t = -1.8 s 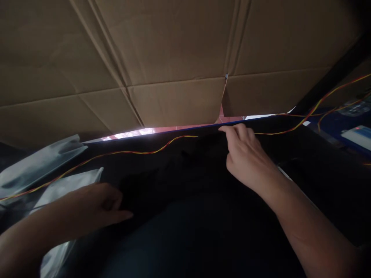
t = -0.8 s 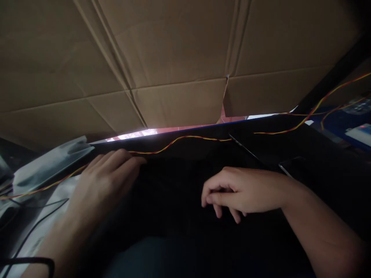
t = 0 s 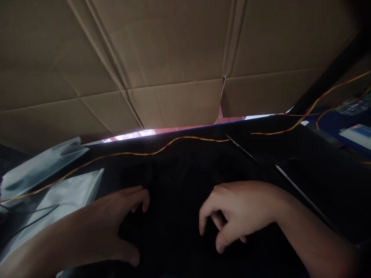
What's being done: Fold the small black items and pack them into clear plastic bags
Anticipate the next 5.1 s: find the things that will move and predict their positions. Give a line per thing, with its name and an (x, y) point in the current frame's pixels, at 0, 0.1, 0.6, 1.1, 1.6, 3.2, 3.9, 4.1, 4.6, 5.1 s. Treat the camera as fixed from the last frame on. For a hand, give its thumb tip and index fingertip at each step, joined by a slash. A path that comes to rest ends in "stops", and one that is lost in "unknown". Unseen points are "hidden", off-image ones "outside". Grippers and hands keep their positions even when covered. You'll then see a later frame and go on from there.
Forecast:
small black fabric garment: (173, 215) (172, 216) (175, 214) (169, 225) (177, 215) (169, 196) (184, 190) (187, 189) (177, 194) (154, 198)
left hand: (128, 251)/(142, 210) (142, 233)/(140, 217) (151, 181)/(157, 163) (127, 210)/(138, 207) (140, 197)/(121, 203) unknown
right hand: (217, 255)/(205, 243) (203, 238)/(195, 235) (197, 163)/(190, 155) (204, 204)/(208, 201) (214, 165)/(223, 154) (222, 187)/(234, 182) (225, 182)/(232, 174) (233, 185)/(233, 175) (200, 168)/(199, 153) (185, 199)/(178, 181)

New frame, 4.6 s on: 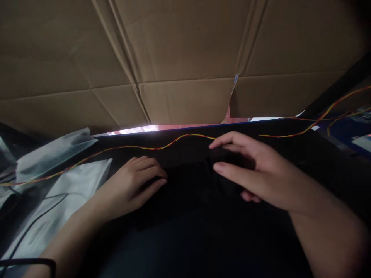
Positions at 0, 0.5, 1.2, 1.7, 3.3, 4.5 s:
small black fabric garment: (185, 189) (163, 191) (161, 196) (161, 193) (177, 187) (179, 189)
translucent zip bag with barcode: (64, 205) (64, 205) (64, 205) (64, 205) (80, 209) (151, 197)
left hand: (161, 180)/(164, 183) (140, 180)/(149, 184) (136, 173)/(138, 166) (148, 183)/(141, 179) (115, 172)/(112, 171) (165, 167)/(160, 164)
right hand: (212, 165)/(210, 150) (195, 194)/(188, 176) (184, 205)/(176, 198) (186, 198)/(180, 194) (188, 195)/(180, 195) (179, 208)/(170, 201)

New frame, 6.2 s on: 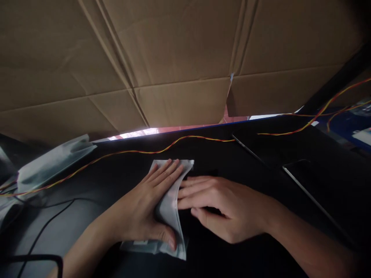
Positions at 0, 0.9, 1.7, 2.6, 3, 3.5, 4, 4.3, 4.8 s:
small black fabric garment: (185, 212) hidden (172, 205) (166, 209) (167, 174) (160, 172) (164, 171) (164, 172) (168, 166)
translucent zip bag with barcode: (162, 210) (174, 210) (167, 205) (161, 209) (158, 174) (155, 174) (159, 172) (159, 173) (165, 167)
left hand: (173, 256)/(181, 167) (169, 263)/(186, 175) (165, 245)/(178, 170) (167, 246)/(180, 181) (169, 199)/(176, 190) (160, 194)/(169, 204) (156, 193)/(168, 191) (163, 190)/(165, 204) (158, 190)/(160, 201)

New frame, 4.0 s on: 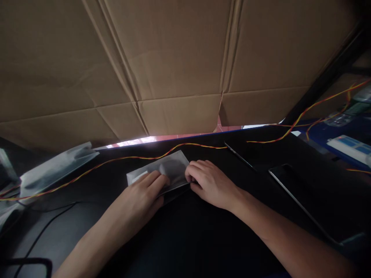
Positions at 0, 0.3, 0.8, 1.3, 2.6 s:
left hand: (156, 193)/(167, 191) (163, 190)/(164, 202) (158, 191)/(160, 201) (173, 192)/(177, 185) (157, 185)/(174, 185)
right hand: (194, 181)/(189, 185) (190, 189)/(186, 187) (192, 181)/(191, 174) (180, 192)/(181, 192) (194, 185)/(194, 189)

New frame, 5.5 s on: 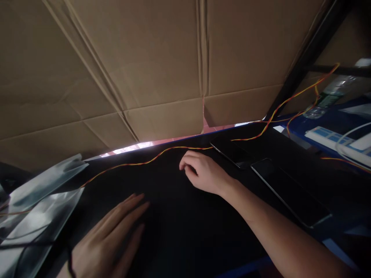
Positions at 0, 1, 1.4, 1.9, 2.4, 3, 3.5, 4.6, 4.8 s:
small black fabric garment: hidden hidden hidden hidden hidden (155, 200) (161, 195) (174, 204) (171, 210)
translucent zip bag with barcode: (38, 228) (38, 228) (38, 228) (49, 227) (57, 226) (151, 206) (160, 197) (168, 204) (163, 207)
right hand: (187, 168)/(180, 172) (174, 190)/(168, 169) (173, 193)/(171, 169) (173, 194)/(170, 169) (174, 194)/(172, 169) (181, 182)/(170, 168) (157, 233)/(167, 227) (193, 172)/(189, 172) (193, 186)/(194, 184)

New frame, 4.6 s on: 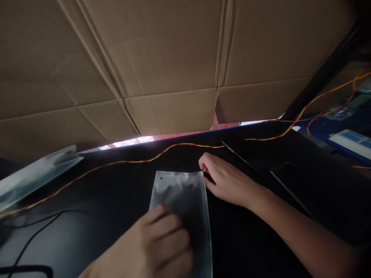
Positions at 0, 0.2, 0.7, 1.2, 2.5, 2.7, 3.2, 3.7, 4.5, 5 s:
small black fabric garment: (184, 216) (181, 224) (183, 222) (191, 202) (182, 185) (200, 179) (175, 193) (175, 221) (172, 225) (168, 218)
translucent zip bag with barcode: (180, 220) (174, 226) (170, 225) (164, 224) (77, 222) stops
left hand: (186, 265)/(185, 272) (185, 218)/(186, 183) (183, 215)/(181, 175) (176, 213)/(178, 174) (167, 209)/(168, 203) (159, 212)/(170, 204) (150, 228)/(161, 202) unknown
right hand: (205, 175)/(202, 176) (206, 193)/(209, 192) (189, 207)/(186, 205) (198, 193)/(187, 188) (196, 182)/(192, 175) (214, 163)/(209, 153) (196, 191)/(191, 184) (208, 224)/(198, 228) (192, 189)/(187, 187) (201, 264)/(177, 225)

